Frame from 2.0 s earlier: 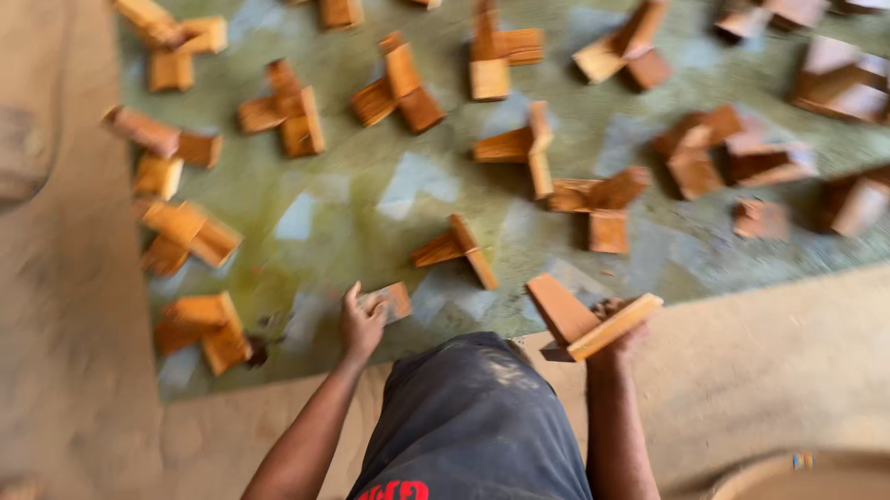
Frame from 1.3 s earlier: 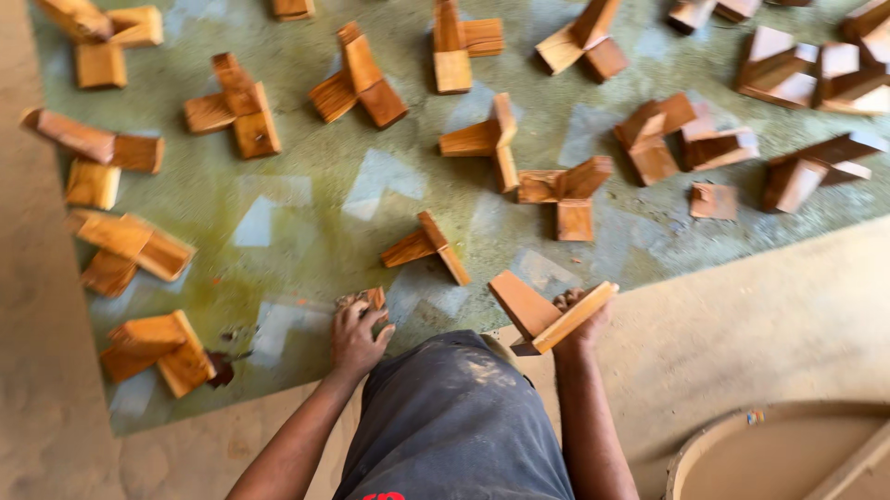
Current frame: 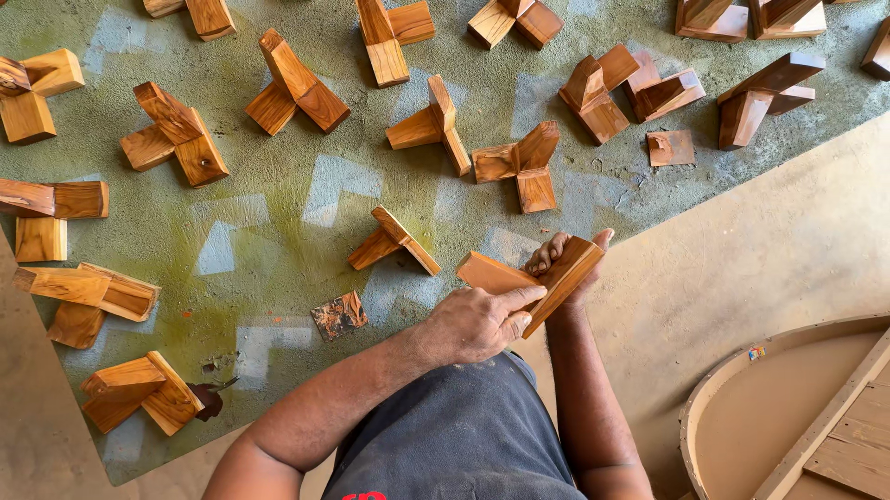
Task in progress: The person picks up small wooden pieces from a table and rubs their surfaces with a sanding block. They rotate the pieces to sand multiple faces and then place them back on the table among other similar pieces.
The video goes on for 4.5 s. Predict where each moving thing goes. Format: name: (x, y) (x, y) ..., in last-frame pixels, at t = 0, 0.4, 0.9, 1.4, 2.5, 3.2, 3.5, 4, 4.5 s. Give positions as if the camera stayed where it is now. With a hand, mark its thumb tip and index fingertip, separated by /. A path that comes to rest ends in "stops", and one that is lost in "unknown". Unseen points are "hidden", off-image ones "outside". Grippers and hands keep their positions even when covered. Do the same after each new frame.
wooden furniture leg with L-shaped base: (535, 285) (537, 280) (556, 266) (543, 270) (540, 280) (552, 278) (551, 284) (535, 279) (493, 266)
left hand: (527, 320)/(540, 286) (521, 328)/(531, 292) (511, 327)/(529, 290) (531, 349)/(565, 300) (500, 347)/(535, 315) (463, 308)/(475, 275) (486, 316)/(498, 296) (440, 289)/(450, 269) (447, 284)/(447, 260)
right hand: (620, 228)/(560, 250) (614, 226)/(557, 247) (568, 209)/(525, 209) (546, 234)/(519, 217) (555, 238)/(524, 238) (580, 242)/(543, 252) (588, 239)/(549, 254) (613, 240)/(568, 251) (501, 263)/(507, 252)

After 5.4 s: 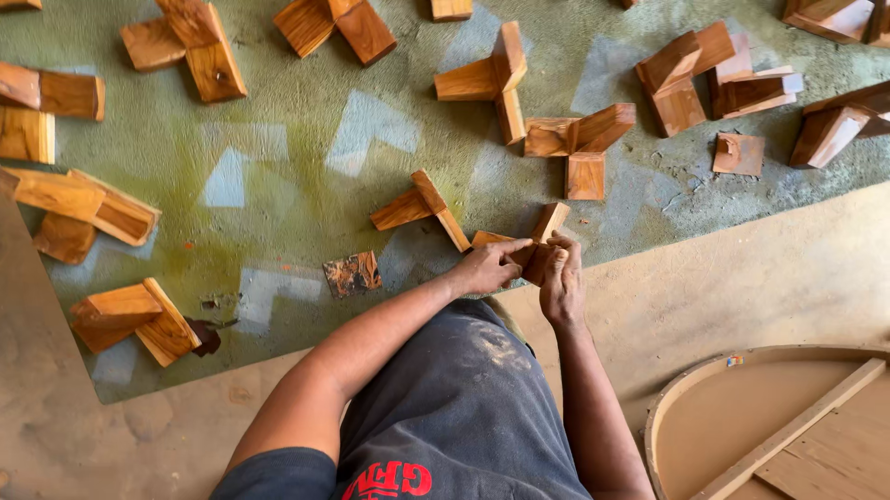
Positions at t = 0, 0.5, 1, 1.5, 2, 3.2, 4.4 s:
left hand: (522, 270)/(534, 237) (521, 268)/(536, 233) (514, 267)/(530, 234) (510, 281)/(532, 246) (498, 301)/(516, 282) (362, 299)/(349, 288) (518, 287)/(535, 241)
right hand: (560, 248)/(553, 238) (558, 241)/(548, 234) (559, 239)/(549, 233) (558, 238)/(549, 230) (562, 232)/(553, 226) (571, 232)/(560, 225) (576, 228)/(562, 222)

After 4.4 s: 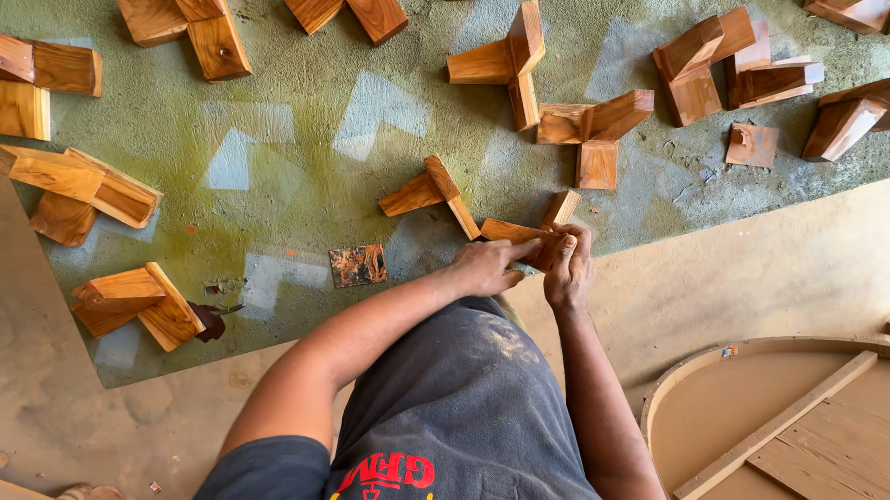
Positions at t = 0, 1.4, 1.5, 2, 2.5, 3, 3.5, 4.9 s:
wooden furniture leg with L-shaped base: (537, 237) (539, 237) (542, 235) (539, 235) (543, 230) (541, 237) (549, 253) (563, 242)
left hand: (523, 281)/(537, 242) (513, 264)/(531, 244) (526, 257)/(544, 227) (510, 283)/(535, 247) (530, 261)/(547, 225) (505, 282)/(517, 253) (521, 264)/(525, 236) (510, 252)/(507, 226)
right hand: (571, 235)/(560, 229) (572, 233)/(562, 225) (573, 232)/(563, 225) (572, 234)/(562, 228) (573, 232)/(562, 226) (560, 249)/(567, 236) (543, 289)/(567, 271) (587, 266)/(565, 261)

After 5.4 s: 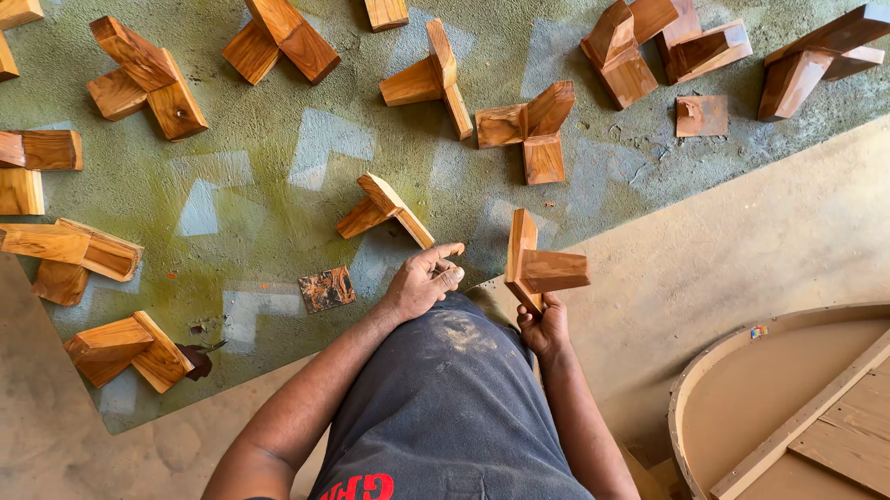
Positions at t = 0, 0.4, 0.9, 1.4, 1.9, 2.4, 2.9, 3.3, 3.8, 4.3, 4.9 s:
wooden furniture leg with L-shaped base: (538, 265) (601, 220) (567, 138) stops
wooden furniture leg with L-shaped base: (382, 210) (382, 210) (382, 210) (376, 186) (350, 203) stops
left hand: (459, 271)/(460, 246) (454, 269)/(454, 246) (405, 268)/(403, 248) (357, 264)/(357, 245) (347, 219)/(360, 200) (347, 228)/(362, 206) (337, 236)/(358, 215) (357, 215)/(370, 196) (361, 231)/(367, 227) (352, 220)/(363, 202) (331, 259)/(333, 234)
right hand: (548, 278)/(529, 279) (615, 245)/(587, 235) (504, 210)/(510, 203) (402, 197)/(415, 179) (353, 190)/(375, 176) (358, 183)/(371, 179) (360, 184)/(372, 179) (359, 182)/(372, 179) (357, 180)/(369, 176) (357, 179)/(369, 175) (363, 204)/(376, 178)

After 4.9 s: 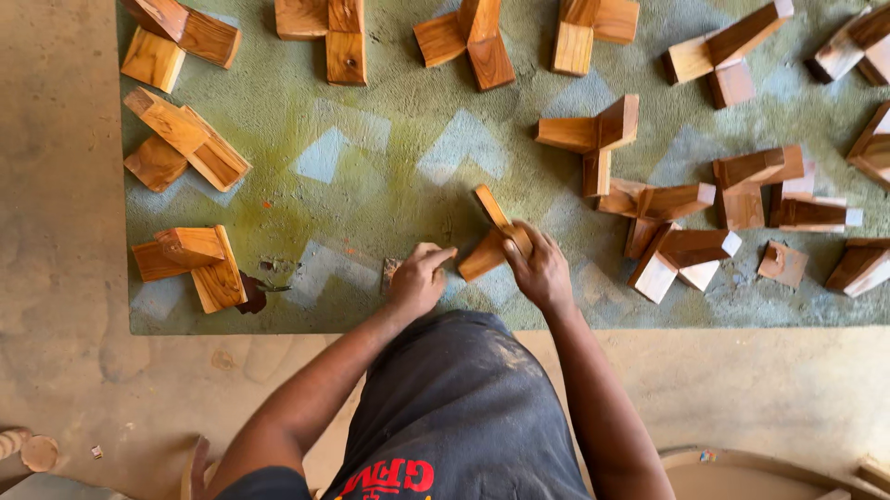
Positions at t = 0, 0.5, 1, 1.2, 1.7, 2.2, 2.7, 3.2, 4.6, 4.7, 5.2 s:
wooden furniture leg with L-shaped base: (495, 237) (520, 274) (529, 233) (519, 256) (521, 254) (525, 274) (535, 273) (530, 272) (524, 251) (522, 250) (524, 241)
left hand: (441, 273)/(454, 253) (440, 270)/(440, 240) (442, 255)/(440, 223) (443, 253)/(442, 223) (462, 263)/(468, 238) (471, 263)/(478, 236) (503, 279)/(520, 269) (516, 303)/(529, 308) (496, 259)/(517, 253) (497, 252)/(519, 243) (507, 254)/(526, 253)
right hand: (508, 244)/(520, 224) (526, 301)/(560, 268) (542, 276)/(564, 253) (524, 293)/(547, 262) (503, 291)/(554, 260) (516, 304)/(539, 265) (515, 294)/(539, 252) (500, 294)/(529, 258) (512, 290)/(521, 263) (512, 290)/(523, 268) (518, 278)/(525, 268)

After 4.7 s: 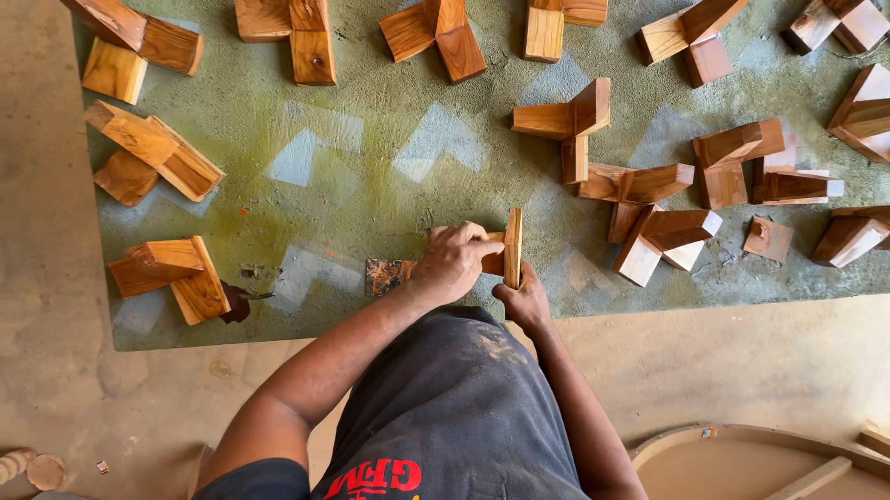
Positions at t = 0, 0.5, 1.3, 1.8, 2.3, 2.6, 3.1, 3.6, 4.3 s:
wooden furniture leg with L-shaped base: (505, 250) (506, 241) (506, 241) (523, 242) stops
left hand: (480, 255)/(500, 245) (490, 256)/(507, 254) (495, 260)/(518, 251) (475, 247)/(492, 233) (492, 265)/(503, 236) (506, 270)/(514, 233) (510, 276)/(519, 244) (497, 270)/(504, 233) (529, 264)/(532, 226)
right hand: (497, 289)/(507, 267) (502, 278)/(509, 267) (500, 267)/(509, 264) (517, 267)/(511, 261) stops

